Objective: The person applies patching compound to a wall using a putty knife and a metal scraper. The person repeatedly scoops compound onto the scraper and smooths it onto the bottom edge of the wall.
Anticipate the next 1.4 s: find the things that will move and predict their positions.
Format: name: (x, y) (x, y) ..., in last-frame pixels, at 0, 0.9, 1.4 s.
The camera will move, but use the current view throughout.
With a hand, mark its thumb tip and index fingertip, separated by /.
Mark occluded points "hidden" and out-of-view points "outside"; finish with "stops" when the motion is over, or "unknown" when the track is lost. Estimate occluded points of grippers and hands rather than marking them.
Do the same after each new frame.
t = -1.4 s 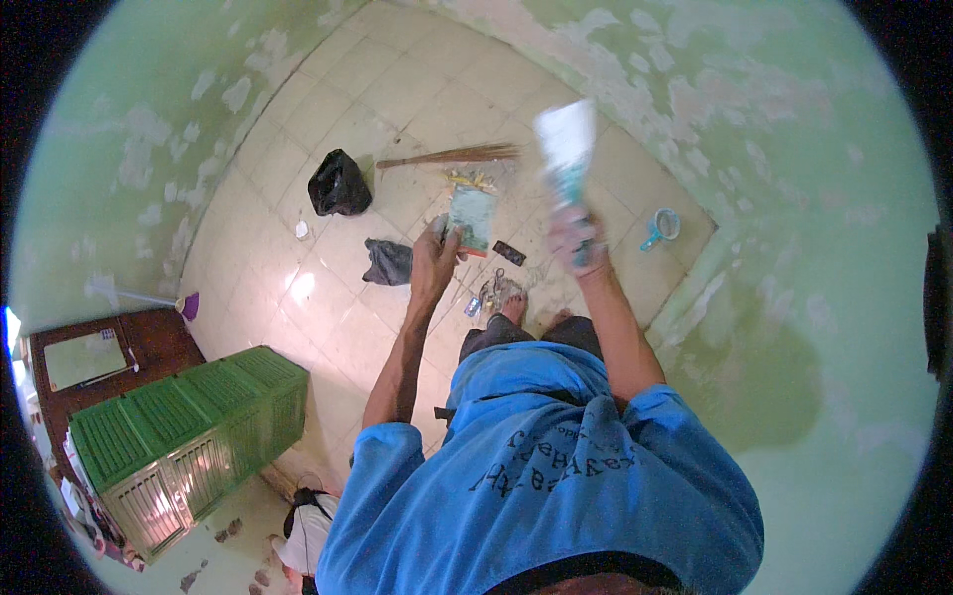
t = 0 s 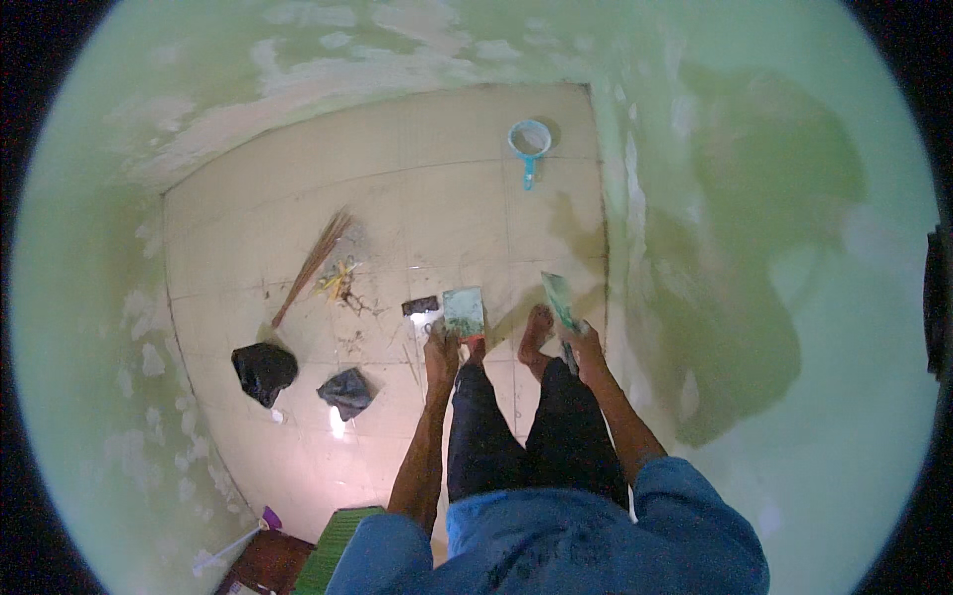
putty knife with green handle: (561, 312) (542, 307) (518, 302)
metal scraper with red edge: (463, 314) (526, 184) (515, 177)
left hand: (453, 332)/(448, 319) (518, 182)/(519, 179) (511, 174)/(511, 174)
right hand: (558, 327)/(561, 328) (542, 319)/(542, 317) (514, 319)/(524, 311)

